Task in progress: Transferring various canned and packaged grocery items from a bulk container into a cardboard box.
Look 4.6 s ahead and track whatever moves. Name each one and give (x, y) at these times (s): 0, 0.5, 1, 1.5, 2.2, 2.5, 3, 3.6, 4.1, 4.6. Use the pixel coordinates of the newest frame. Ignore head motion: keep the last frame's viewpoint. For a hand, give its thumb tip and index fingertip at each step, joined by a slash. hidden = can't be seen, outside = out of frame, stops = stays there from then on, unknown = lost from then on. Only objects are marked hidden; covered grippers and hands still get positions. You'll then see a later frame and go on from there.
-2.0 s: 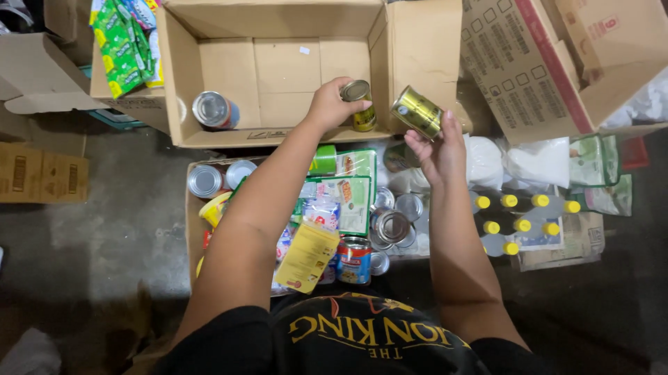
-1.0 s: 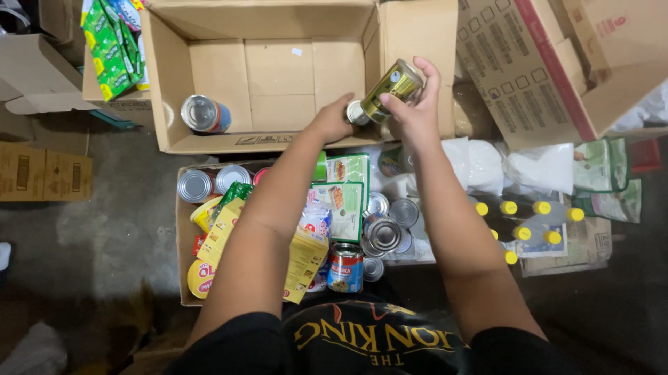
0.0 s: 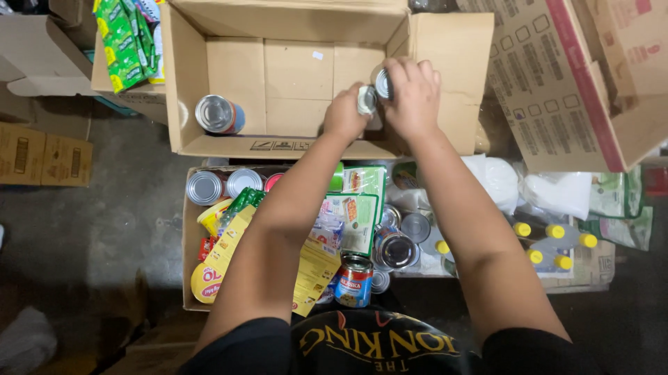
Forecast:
small gold can: (367, 102) (247, 66) (263, 41) (256, 43) stops
small gold can: (385, 83) (299, 79) (281, 43) stops
yellow and green can: (405, 175) hidden hidden hidden (407, 162) (416, 176) (330, 173) (259, 164) (265, 146) (303, 85)
yellow and green can: (335, 176) (335, 176) (335, 176) (335, 176) (335, 176) (335, 176) (335, 176) (320, 154) (311, 135) (350, 74)
left hand: (370, 117)/(364, 86) (263, 86)/(246, 56) (276, 59)/(260, 26) (259, 54)/(227, 29) (376, 233)/(383, 211) (380, 238)/(383, 208) (340, 204)/(335, 180) (217, 176)/(256, 165) (218, 149)/(265, 146) (304, 110)/(278, 67)
right hand: (386, 101)/(388, 62) (311, 94)/(315, 57) (298, 64)/(295, 22) (317, 74)/(318, 50) (403, 174)/(429, 147) (404, 187)/(424, 164) (378, 192)/(382, 168) (308, 162)/(331, 147) (345, 127)/(296, 122) (328, 93)/(349, 61)

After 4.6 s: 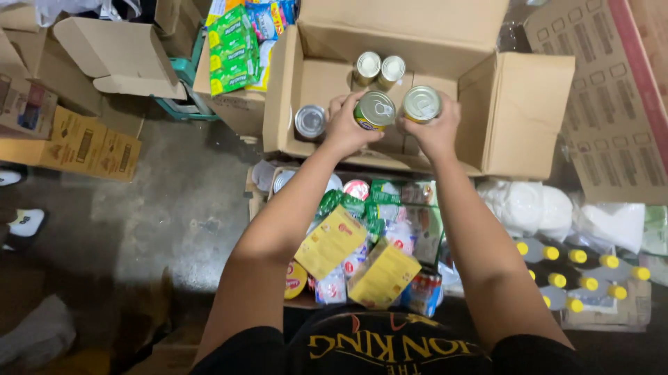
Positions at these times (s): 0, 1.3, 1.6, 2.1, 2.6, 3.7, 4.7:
yellow and green can: (374, 111) (319, 68) (313, 62) (319, 73) stops
yellow and green can: (420, 106) (339, 80) (344, 68) (349, 76) stops
yellow Cream carton: (331, 243) (331, 243) (331, 243) (331, 243) (331, 243) (331, 243) (318, 205)
yellow Cream carton: (383, 275) (383, 275) (383, 275) (383, 275) (383, 275) (383, 275) (394, 248)
large open cardboard box: (388, 102) (388, 102) (388, 102) (391, 105) (397, 109) (404, 118) (394, 112)
left hand: (381, 134)/(363, 94) (316, 70)/(315, 58) (319, 73)/(318, 68) (294, 129)/(269, 91) (293, 132)/(279, 91) (268, 128)/(261, 103) (318, 209)/(295, 165)
right hand: (402, 121)/(426, 95) (348, 98)/(338, 61) (350, 89)/(347, 78) (401, 188)/(393, 161) (422, 173)/(406, 161) (420, 188)/(413, 173) (414, 270)/(403, 221)

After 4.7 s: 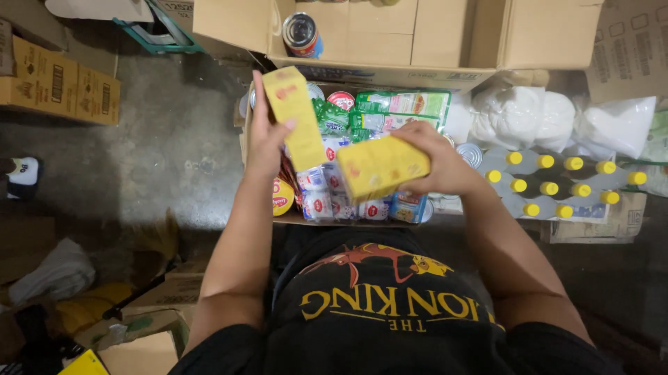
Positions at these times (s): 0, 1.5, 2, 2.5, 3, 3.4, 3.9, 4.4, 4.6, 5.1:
yellow Cream carton: (294, 119) (350, 122) (395, 67) outside outside outside hidden hidden hidden hidden
yellow Cream carton: (382, 167) (413, 97) outside outside outside stops
blue and red Alaska milk can: hidden (451, 181) (451, 181) (451, 181) (451, 181) (451, 181) (451, 181) (438, 172) (435, 174) (384, 148)
left hand: (298, 127)/(268, 77) (313, 109)/(344, 102) (376, 71)/(386, 33) (451, 25)/outside (460, 7)/outside outside (424, 88)/(410, 49) (405, 171)/(407, 145) (422, 187)/(415, 154) (377, 158)/(365, 137)
right hand: (403, 189)/(392, 137) (432, 111)/(444, 51) outside outside (498, 11)/outside (511, 44)/(530, 10) (473, 157)/(479, 137) (436, 191)/(459, 138) (449, 183)/(459, 134) (426, 171)/(420, 148)

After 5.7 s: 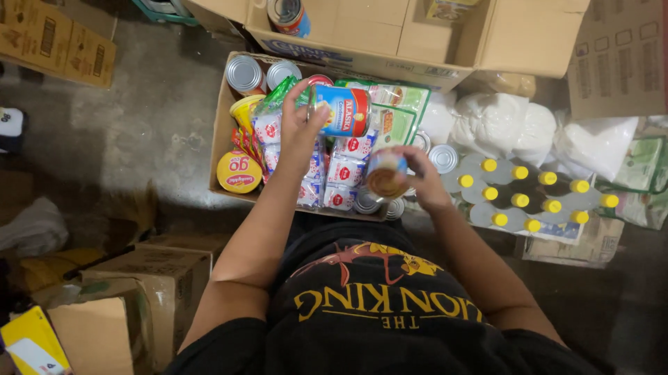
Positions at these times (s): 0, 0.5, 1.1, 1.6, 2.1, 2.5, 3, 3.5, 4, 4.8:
blue and red Alaska milk can: (340, 111) (316, 92) (297, 64) (285, 59) (283, 57) (285, 58) (280, 54) (274, 49) (275, 22) outside
blue and red Alaska milk can: (387, 175) (392, 113) (363, 60) outside outside outside outside outside outside outside
left hand: (326, 112)/(308, 83) (292, 83)/(303, 71) (280, 85)/(305, 63) (275, 80)/(292, 56) (279, 83)/(288, 55) (281, 83)/(293, 58) (276, 83)/(290, 56) (273, 80)/(286, 53) (279, 60)/(286, 28) (338, 31)/(331, 7)
right hand: (397, 179)/(397, 150) (425, 95)/(389, 84) (359, 84)/(361, 49) outside (349, 10)/outside (353, 10)/outside (353, 7)/outside outside outside (348, 3)/outside

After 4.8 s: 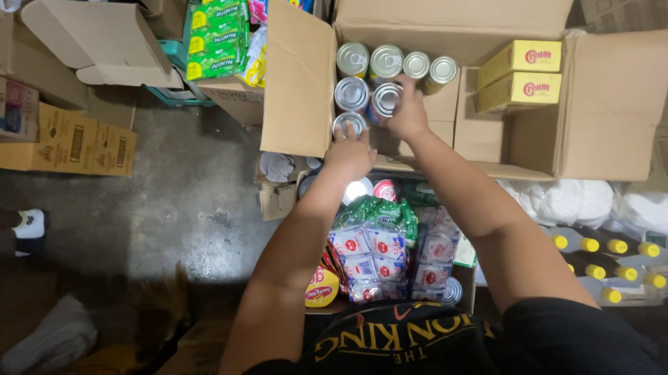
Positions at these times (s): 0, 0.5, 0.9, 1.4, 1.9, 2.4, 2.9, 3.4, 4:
small gold can: (439, 74) (432, 72) (434, 88) (428, 74) stops
blue and red Alaska milk can: (349, 127) (349, 127) (349, 127) (349, 127) (349, 127) (340, 129) (338, 123) (348, 132) (361, 79)
large open cardboard box: (447, 102) (447, 102) (447, 102) (447, 102) (435, 101) (435, 104) (433, 106) (432, 106) (441, 105)
left hand: (375, 152)/(364, 129) (354, 144)/(357, 119) (345, 151)/(347, 149) (378, 155)/(348, 162) (373, 155)/(351, 153) (345, 140)/(345, 139) (349, 123)/(346, 115) (354, 156)/(353, 116) (368, 99)/(348, 57)
right hand: (379, 123)/(399, 81) (416, 89)/(436, 55) (424, 101)/(438, 75) (413, 87)/(441, 57) (396, 154)/(398, 159) (397, 156)/(416, 150) (399, 156)/(398, 153) (389, 153)/(396, 150) (402, 118)/(422, 111)

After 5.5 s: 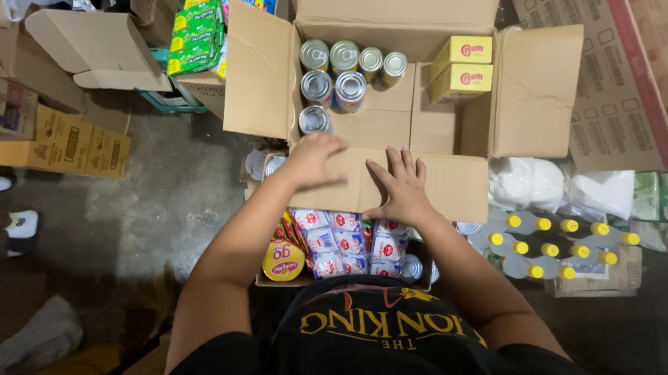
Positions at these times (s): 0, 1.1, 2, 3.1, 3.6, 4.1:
purple and yellow can: (469, 226) (469, 226) (469, 226) (591, 215) (486, 182) (385, 88)
large open cardboard box: (391, 96) (395, 126) (389, 132) (395, 105) (396, 91) (395, 82)
left hand: (345, 178)/(345, 143) (343, 206)/(344, 169) (398, 202)/(394, 193) (399, 199)/(391, 193) (396, 202)/(395, 193) (395, 195)/(382, 193)
right hand: (367, 220)/(371, 160) (421, 202)/(433, 179) (450, 248)/(464, 229) (575, 230)/(585, 176) (524, 171)/(459, 132) (390, 105)/(384, 72)

